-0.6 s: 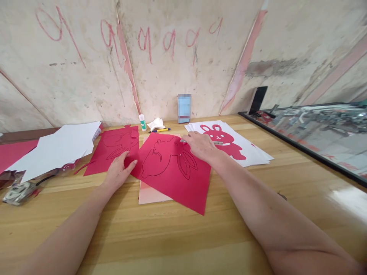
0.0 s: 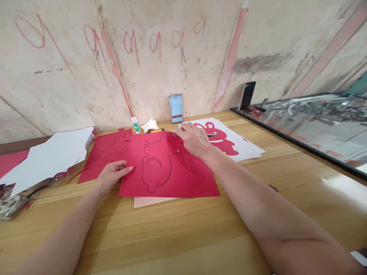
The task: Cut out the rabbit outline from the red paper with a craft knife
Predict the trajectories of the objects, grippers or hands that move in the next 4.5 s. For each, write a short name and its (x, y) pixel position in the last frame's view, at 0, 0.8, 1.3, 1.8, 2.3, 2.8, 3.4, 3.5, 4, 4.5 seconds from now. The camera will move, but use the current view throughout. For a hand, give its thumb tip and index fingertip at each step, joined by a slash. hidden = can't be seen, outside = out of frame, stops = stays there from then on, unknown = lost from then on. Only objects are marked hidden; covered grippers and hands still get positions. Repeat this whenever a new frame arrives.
red paper sheet with rabbit outline: (165, 162) (161, 163) (161, 162) (160, 162) (162, 167) (161, 167) (156, 163) (155, 165) (160, 168) (158, 170)
silver craft knife: (203, 134) (177, 151) (176, 156) (177, 154) (177, 153) (178, 151) (181, 149) (180, 151) (178, 156) (175, 157)
left hand: (134, 169)/(132, 167) (134, 173)/(124, 182) (138, 175)/(126, 186) (136, 179)/(125, 192) (144, 155)/(139, 152) (140, 154)/(137, 158) (132, 159)/(132, 165) (130, 165)/(129, 171) (158, 179)/(161, 169) (161, 180)/(161, 167)
right hand: (184, 133)/(176, 132) (168, 146)/(173, 151) (170, 153)/(171, 156) (171, 152)/(169, 153) (171, 149)/(170, 151) (174, 148)/(172, 149) (173, 146)/(172, 147) (172, 148)/(172, 149) (166, 155)/(167, 157) (164, 157)/(165, 161)

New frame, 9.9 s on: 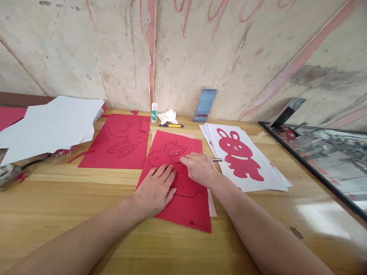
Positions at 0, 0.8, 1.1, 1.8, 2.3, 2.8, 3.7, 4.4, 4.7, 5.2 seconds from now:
silver craft knife: (198, 160) (200, 161) (200, 162) (204, 164) (205, 164) (205, 167) (207, 168) (209, 168) stops
right hand: (191, 164)/(184, 165) (192, 165)/(185, 166) (193, 165)/(185, 166) (193, 165)/(187, 166) (193, 167)/(188, 166) (190, 166)/(186, 167) (193, 168)/(188, 167) (196, 168)/(190, 168) stops

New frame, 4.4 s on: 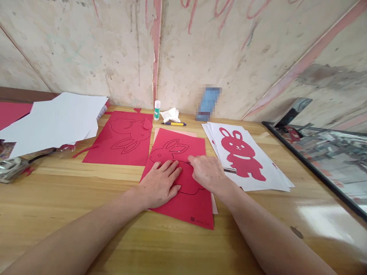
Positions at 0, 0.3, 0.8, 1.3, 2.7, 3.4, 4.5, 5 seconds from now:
red paper sheet with rabbit outline: (178, 173) (178, 173) (178, 173) (178, 173) (178, 173) (179, 172) (179, 169) (177, 163)
silver craft knife: (210, 166) (210, 166) (212, 167) (213, 167) (215, 168) (210, 155) (205, 150) (202, 151)
left hand: (181, 185)/(181, 169) (181, 186)/(182, 169) (181, 186)/(182, 169) (181, 185)/(182, 169) (181, 185)/(182, 169) (174, 179)/(177, 164) (160, 155)/(156, 154) (155, 151)/(148, 151)
right hand: (197, 166)/(191, 166) (197, 165)/(192, 165) (198, 166)/(193, 166) (199, 166)/(193, 166) (200, 168)/(196, 168) (201, 152)/(202, 152) (195, 151)/(198, 146) (196, 148)/(192, 149)

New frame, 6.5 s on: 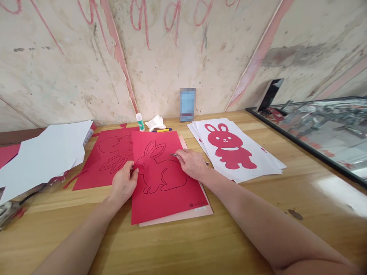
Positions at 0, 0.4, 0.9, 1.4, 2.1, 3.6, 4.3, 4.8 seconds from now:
left hand: (137, 169)/(136, 168) (139, 167)/(136, 168) (136, 168)/(132, 154) (173, 183)/(173, 169) stops
right hand: (179, 156)/(177, 158) (178, 157)/(177, 158) (178, 156)/(177, 158) (178, 158)/(178, 162) (178, 160)/(179, 164) (184, 162)/(181, 164) (181, 162)/(180, 164) (180, 162)/(180, 164)

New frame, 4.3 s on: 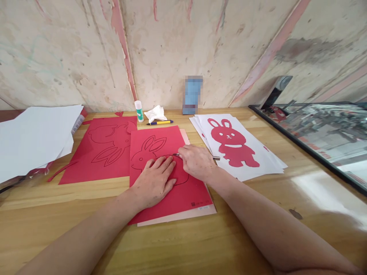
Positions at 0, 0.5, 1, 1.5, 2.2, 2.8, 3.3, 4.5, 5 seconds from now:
silver craft knife: (197, 157) (196, 156) (196, 156) (196, 157) (198, 157) (199, 158) (201, 158) (204, 162) (206, 164)
right hand: (184, 157)/(182, 158) (182, 156)/(181, 159) (182, 157)/(180, 158) (182, 156)/(180, 159) (184, 157)/(182, 159) (187, 159)/(182, 159) (188, 159)/(183, 159) (190, 163)/(186, 163) (192, 164)/(188, 164)

